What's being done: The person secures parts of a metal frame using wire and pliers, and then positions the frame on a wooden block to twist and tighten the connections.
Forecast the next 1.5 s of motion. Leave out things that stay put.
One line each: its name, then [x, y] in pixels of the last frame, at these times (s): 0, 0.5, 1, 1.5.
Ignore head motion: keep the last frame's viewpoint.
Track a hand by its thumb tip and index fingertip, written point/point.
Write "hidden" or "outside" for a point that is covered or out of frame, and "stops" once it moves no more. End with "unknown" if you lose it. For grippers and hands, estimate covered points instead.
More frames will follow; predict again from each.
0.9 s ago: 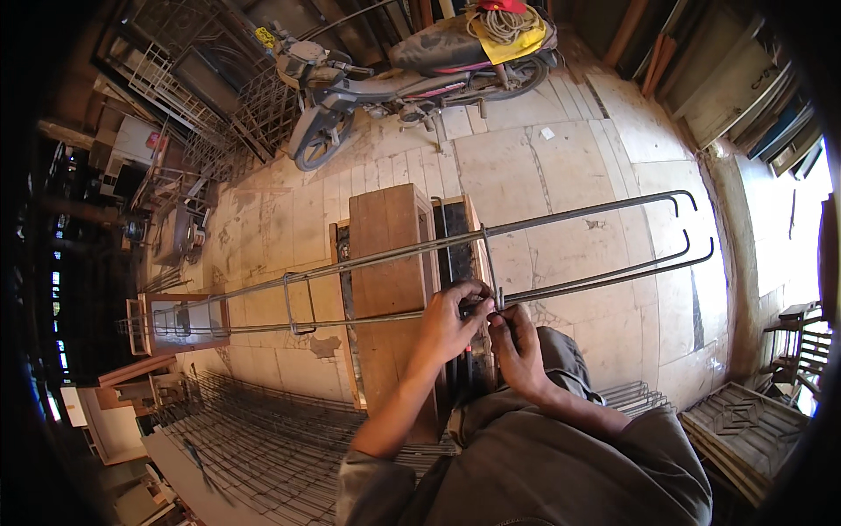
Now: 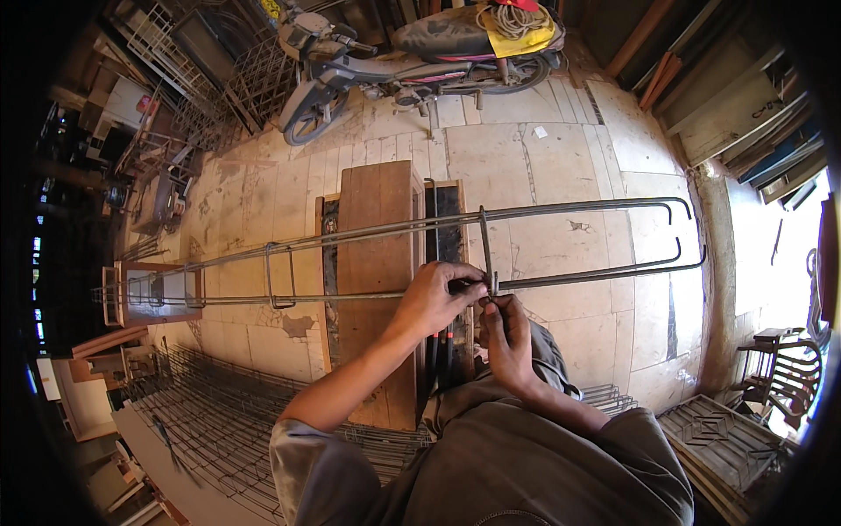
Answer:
right hand: [488, 307]/[485, 309] [492, 305]/[486, 307] [491, 303]/[486, 306] [507, 339]/[507, 309]

